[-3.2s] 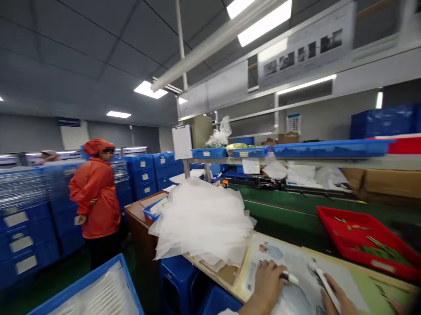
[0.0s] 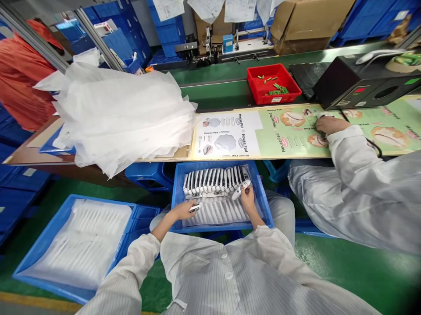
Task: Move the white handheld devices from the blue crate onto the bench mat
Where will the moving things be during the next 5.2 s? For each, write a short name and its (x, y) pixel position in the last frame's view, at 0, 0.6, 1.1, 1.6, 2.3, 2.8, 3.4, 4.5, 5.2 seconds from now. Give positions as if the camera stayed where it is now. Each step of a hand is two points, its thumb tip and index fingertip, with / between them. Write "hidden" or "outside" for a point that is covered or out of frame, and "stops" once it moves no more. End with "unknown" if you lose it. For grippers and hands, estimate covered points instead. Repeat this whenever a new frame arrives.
white handheld device: (194, 207) (197, 197) (200, 194) (200, 199) (212, 152) (216, 141) (211, 138) (304, 121) (307, 125)
white handheld device: hidden (209, 196) (212, 195) (203, 200) (221, 151) (225, 142) (220, 143) (315, 120) (316, 126)
white handheld device: hidden hidden (222, 203) (226, 184) (234, 147) (233, 141) (226, 143) (325, 121) hidden
white handheld device: (240, 190) (222, 197) (230, 197) (236, 179) (246, 142) (245, 135) (236, 135) (335, 124) hidden
left hand: (194, 214)/(196, 209) (199, 200)/(200, 194) (200, 199)/(201, 193) (200, 202)/(201, 194) (222, 142)/(218, 150) (219, 130)/(218, 129) (211, 131)/(213, 129) (213, 133)/(216, 132) (209, 189)/(212, 191)
right hand: (243, 186)/(244, 189) (217, 188)/(219, 190) (223, 191)/(227, 197) unknown

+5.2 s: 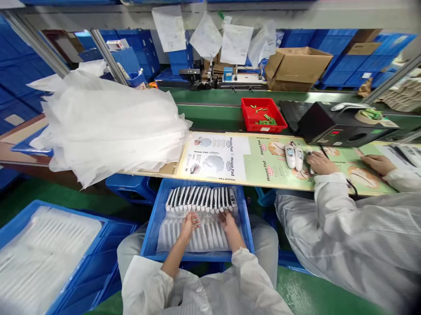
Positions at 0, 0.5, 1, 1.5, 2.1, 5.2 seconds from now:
white handheld device: hidden (193, 198) (187, 208) (182, 216) (201, 163) hidden
white handheld device: hidden (207, 198) (213, 201) (221, 219) (216, 163) hidden
right hand: (224, 208)/(224, 210) (207, 194)/(205, 197) (214, 201)/(215, 205) (224, 203)/(221, 204) (215, 151)/(216, 152) unknown

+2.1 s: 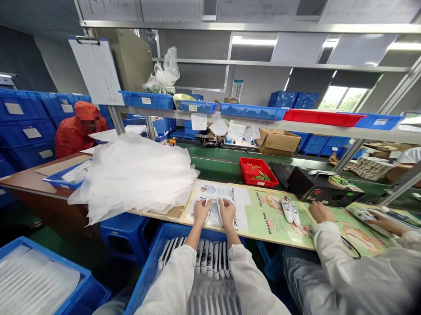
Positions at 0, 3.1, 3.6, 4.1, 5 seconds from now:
white handheld device: (207, 208) hidden hidden (214, 207) (238, 196)
white handheld device: (220, 209) hidden hidden (227, 207) (245, 196)
left hand: (210, 198)/(208, 204) (79, 199)/(101, 173) unknown

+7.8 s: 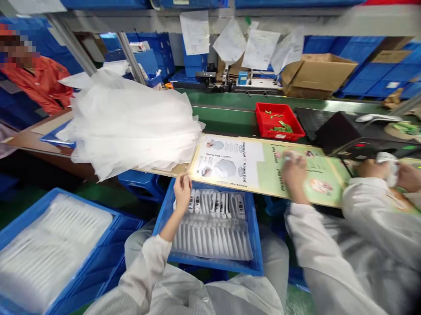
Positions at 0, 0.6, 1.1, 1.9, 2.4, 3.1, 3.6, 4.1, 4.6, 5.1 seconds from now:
white handheld device: (288, 159) (305, 159) hidden hidden hidden hidden hidden hidden hidden hidden
white handheld device: (297, 161) (315, 163) hidden hidden hidden hidden hidden hidden hidden hidden
white handheld device: hidden (201, 200) (186, 214) (217, 160) (299, 157) (304, 165) (304, 165) hidden hidden hidden
white handheld device: hidden (212, 201) (210, 211) (229, 157) (308, 155) (312, 163) (312, 163) hidden hidden hidden
white handheld device: hidden hidden hidden (184, 194) (191, 198) (194, 232) (223, 221) (218, 208) (218, 211) (238, 181)
white handheld device: hidden hidden hidden hidden (183, 194) (183, 194) (182, 200) (190, 230) (165, 251) (183, 206)
white handheld device: hidden hidden hidden (218, 202) (218, 202) (218, 202) (218, 202) (218, 200) (218, 202) (231, 191)
left hand: (189, 173)/(192, 172) (200, 203)/(205, 202) (191, 215)/(185, 215) (215, 154)/(218, 152) (187, 200)/(193, 197) (196, 222)/(201, 226) (184, 209)/(190, 207) (199, 214)/(202, 223) (185, 232)/(190, 240) (201, 192)/(204, 194)
right hand: (283, 159)/(288, 151) (216, 207)/(209, 207) (212, 212)/(211, 207) (224, 156)/(229, 147) (296, 156)/(303, 150) (205, 220)/(201, 225) (220, 218)/(221, 224) (220, 195)/(223, 201) (218, 200)/(218, 200) (228, 181)/(233, 183)

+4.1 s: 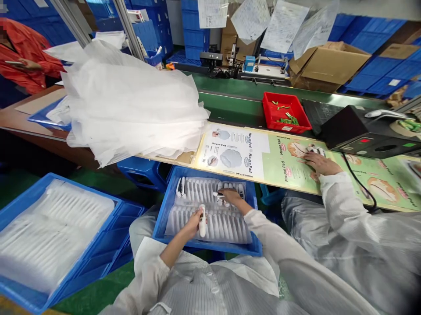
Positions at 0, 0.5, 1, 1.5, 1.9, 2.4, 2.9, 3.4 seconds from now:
white handheld device: (221, 199) (221, 202) (247, 174) (259, 154) (289, 149) (329, 162) hidden hidden
white handheld device: (202, 220) (181, 240) (201, 197) (236, 153) (235, 157) (240, 158) (239, 158) (242, 161)
white handheld device: (220, 192) (220, 193) (237, 183) (248, 156) (278, 147) (319, 156) hidden hidden
white handheld device: (228, 195) (228, 195) (228, 195) (228, 195) (228, 195) (228, 195) (226, 194) (261, 174)
left hand: (203, 204)/(205, 213) (190, 222)/(194, 229) (209, 183)/(210, 186) (241, 146)/(237, 151) (236, 147)/(235, 149) (238, 147)/(236, 149) (241, 148)/(236, 152) (240, 149)/(237, 153)
right hand: (222, 187)/(225, 192) (220, 191)/(221, 192) (234, 173)/(238, 176) (257, 147)/(262, 147) (274, 151)/(277, 143) unknown

